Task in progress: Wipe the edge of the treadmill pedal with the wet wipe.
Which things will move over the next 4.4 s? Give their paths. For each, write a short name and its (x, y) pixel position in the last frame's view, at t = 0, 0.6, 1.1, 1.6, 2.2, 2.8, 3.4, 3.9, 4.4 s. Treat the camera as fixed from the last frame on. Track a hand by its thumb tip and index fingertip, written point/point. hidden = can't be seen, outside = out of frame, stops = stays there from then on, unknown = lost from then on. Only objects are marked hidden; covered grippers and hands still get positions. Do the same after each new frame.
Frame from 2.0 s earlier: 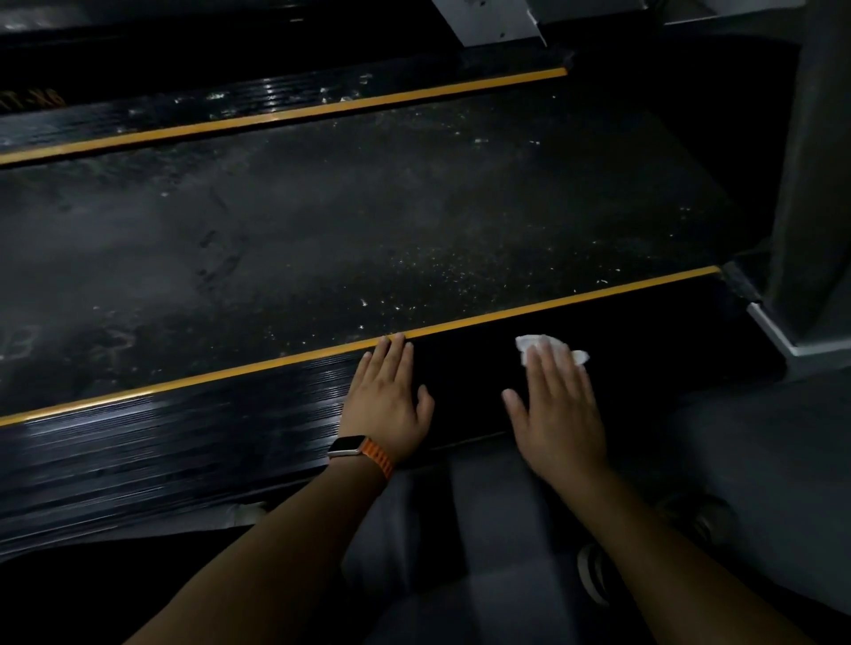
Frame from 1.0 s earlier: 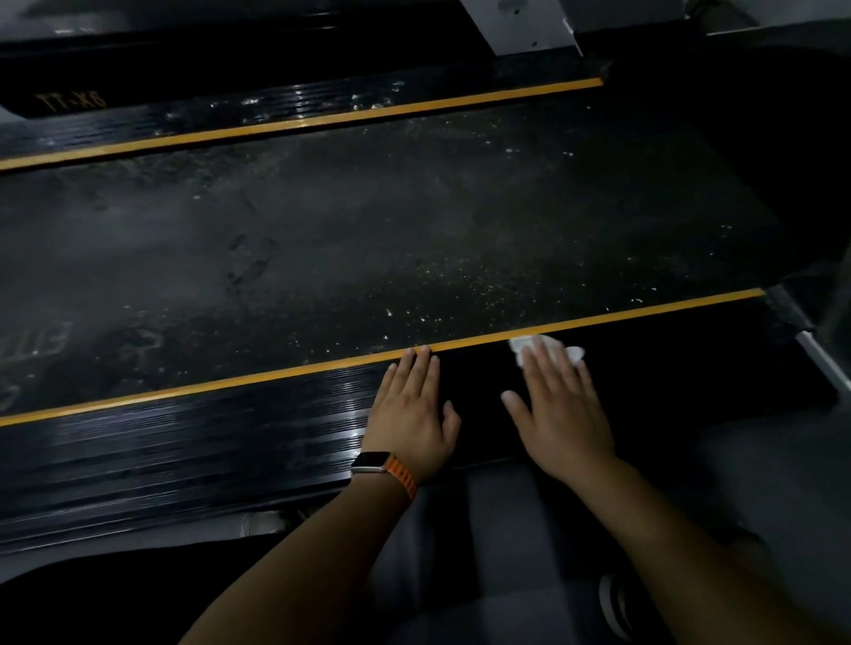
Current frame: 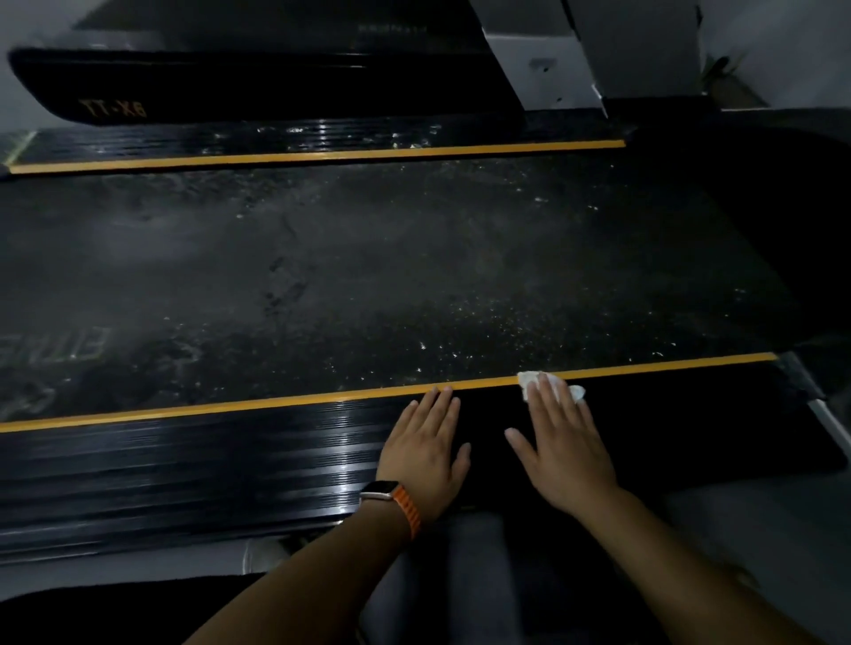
white wet wipe: (549, 387) (487, 406) (499, 420) (499, 428) (481, 452) (525, 467) (483, 468) (497, 466) (507, 443)
left hand: (468, 440)/(456, 391) (428, 445)/(412, 399) (429, 444)/(412, 396) (427, 444)/(412, 396) (428, 444)/(413, 396) (428, 444)/(413, 395) (374, 444)/(356, 399) stops
right hand: (513, 425)/(536, 378) (451, 454)/(476, 408) (462, 465)/(486, 422) (464, 480)/(487, 429) (461, 510)/(471, 452) (509, 520)/(513, 466) (448, 518)/(474, 456) (465, 513)/(488, 455) (469, 486)/(499, 433)

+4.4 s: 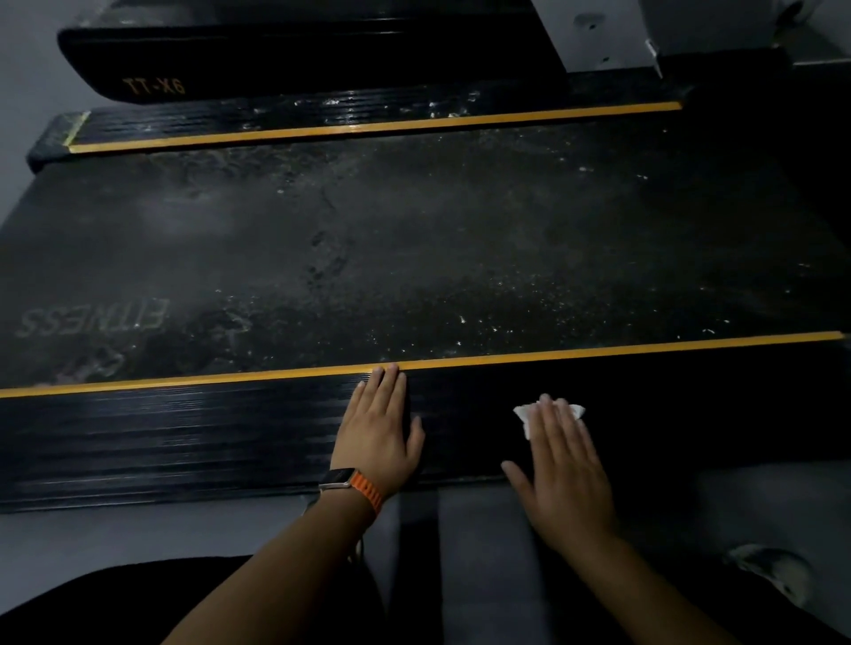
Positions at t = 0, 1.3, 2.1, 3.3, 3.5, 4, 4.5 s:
white wet wipe: (548, 416) (455, 396) (495, 368) (414, 389) (480, 389) (477, 399) (467, 413)
left hand: (418, 413)/(399, 369) (419, 413)/(399, 372) (418, 414)/(401, 370) (365, 415)/(358, 376) stops
right hand: (509, 456)/(539, 406) (438, 453)/(453, 403) (460, 416)/(488, 374) (395, 443)/(414, 395) (451, 438)/(479, 399) (445, 446)/(474, 407) (436, 463)/(462, 421)

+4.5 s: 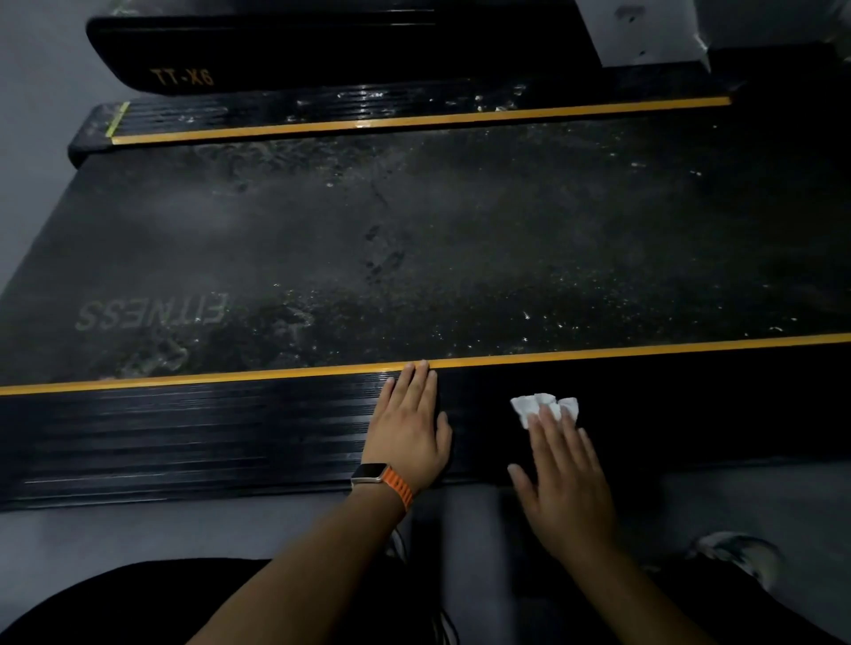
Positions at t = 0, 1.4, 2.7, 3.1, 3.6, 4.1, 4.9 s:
white wet wipe: (544, 410) (506, 441) (447, 397) (441, 387) (440, 390) (431, 385) (439, 386)
left hand: (444, 410)/(431, 368) (409, 410)/(398, 371) (402, 411)/(389, 374) (402, 411)/(390, 373) (403, 412)/(390, 373) (401, 412)/(390, 374) (341, 420)/(334, 379)
right hand: (516, 460)/(536, 417) (503, 492)/(503, 447) (432, 457)/(443, 405) (423, 440)/(434, 397) (414, 424)/(440, 385) (410, 428)/(431, 375) (411, 425)/(441, 373)

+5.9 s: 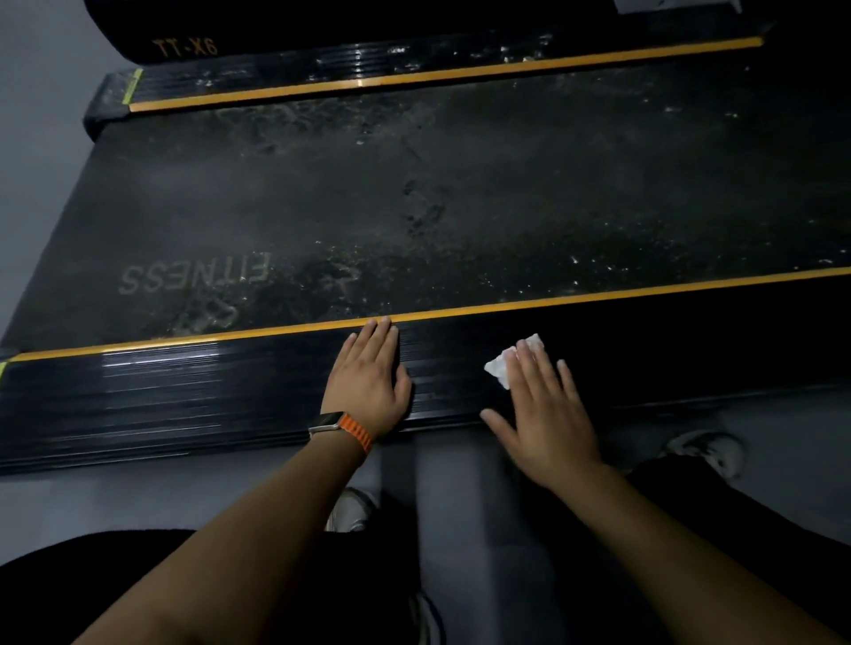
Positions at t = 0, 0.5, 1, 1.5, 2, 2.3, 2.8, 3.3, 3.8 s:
white wet wipe: (515, 360) (501, 375) (516, 382) (467, 383) (468, 378) (409, 367) (407, 352) (417, 336) (411, 327)
left hand: (403, 364)/(391, 327) (402, 364)/(389, 330) (402, 365)/(390, 329) (357, 363)/(347, 328) stops
right hand: (488, 408)/(517, 353) (477, 428)/(503, 369) (495, 434)/(516, 377) (452, 438)/(467, 378) (455, 430)/(471, 373) (404, 420)/(412, 361) (400, 401)/(408, 343) (410, 385)/(418, 326) (398, 372)/(412, 316)

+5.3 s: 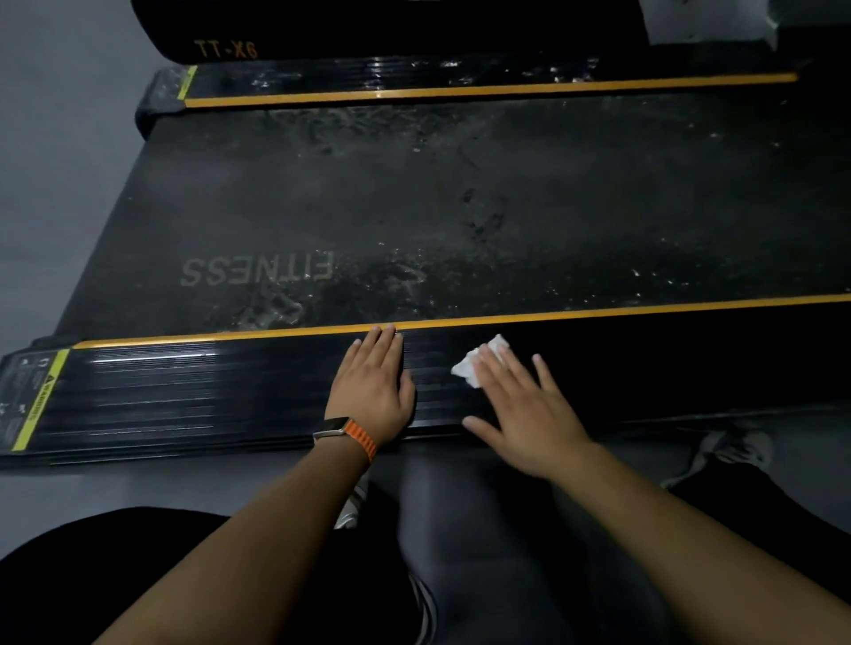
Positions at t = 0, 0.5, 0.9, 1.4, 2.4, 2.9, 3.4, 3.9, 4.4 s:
white wet wipe: (481, 360) (499, 379) (479, 397) (428, 399) (430, 361) (436, 348) (425, 333) (383, 337) (400, 345)
left hand: (407, 369)/(395, 336) (405, 368)/(394, 334) (404, 369)/(394, 336) (373, 367)/(364, 340) (374, 368)/(367, 339) (375, 369)/(368, 340) (374, 368)/(369, 337) (326, 375)/(322, 344) (329, 374)/(322, 343)
right hand: (468, 416)/(481, 353) (486, 439)/(499, 379) (467, 459)/(481, 395) (419, 459)/(428, 394) (424, 414)/(432, 356) (428, 399)/(437, 343) (418, 384)/(425, 328) (358, 397)/(381, 340) (365, 404)/(395, 345)

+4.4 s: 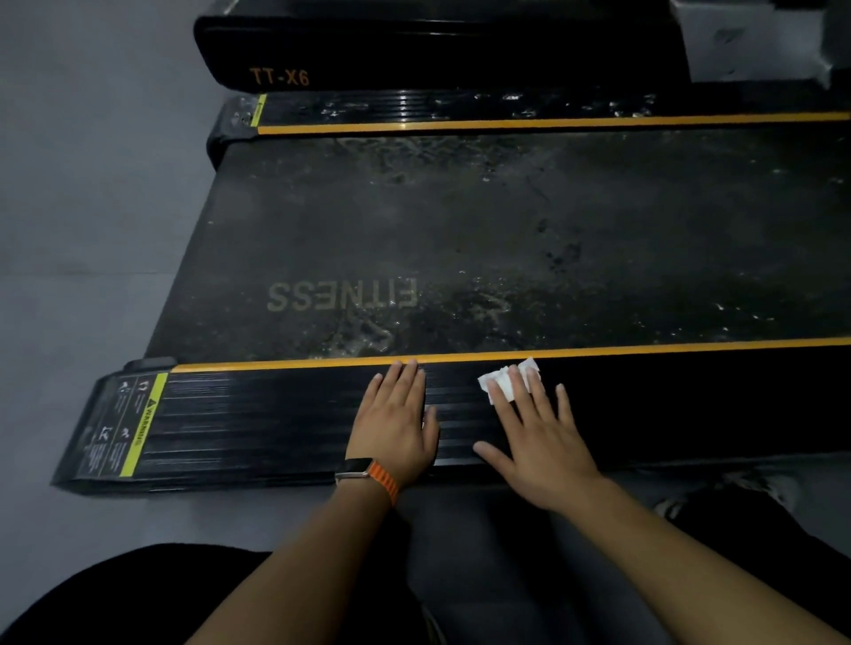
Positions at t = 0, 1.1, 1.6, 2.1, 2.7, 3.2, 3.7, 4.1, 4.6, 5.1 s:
white wet wipe: (509, 379) (541, 401) (507, 428) (484, 436) (449, 416) (473, 392) (479, 378) (450, 366) (435, 363) (418, 378)
left hand: (433, 406)/(418, 372) (432, 406)/(418, 372) (431, 407)/(417, 372) (428, 406)/(418, 369) (396, 404)/(383, 367) (397, 402)/(383, 367) (398, 403)/(383, 365) (397, 403)/(383, 367) (393, 400)/(383, 362) (351, 409)/(344, 374)
right hand: (481, 439)/(497, 377) (504, 454)/(529, 402) (477, 492)/(499, 429) (464, 506)/(477, 438) (440, 480)/(446, 417) (458, 455)/(471, 396) (466, 433)/(473, 375) (435, 420)/(445, 363) (425, 419)/(434, 361) (396, 440)/(414, 378)

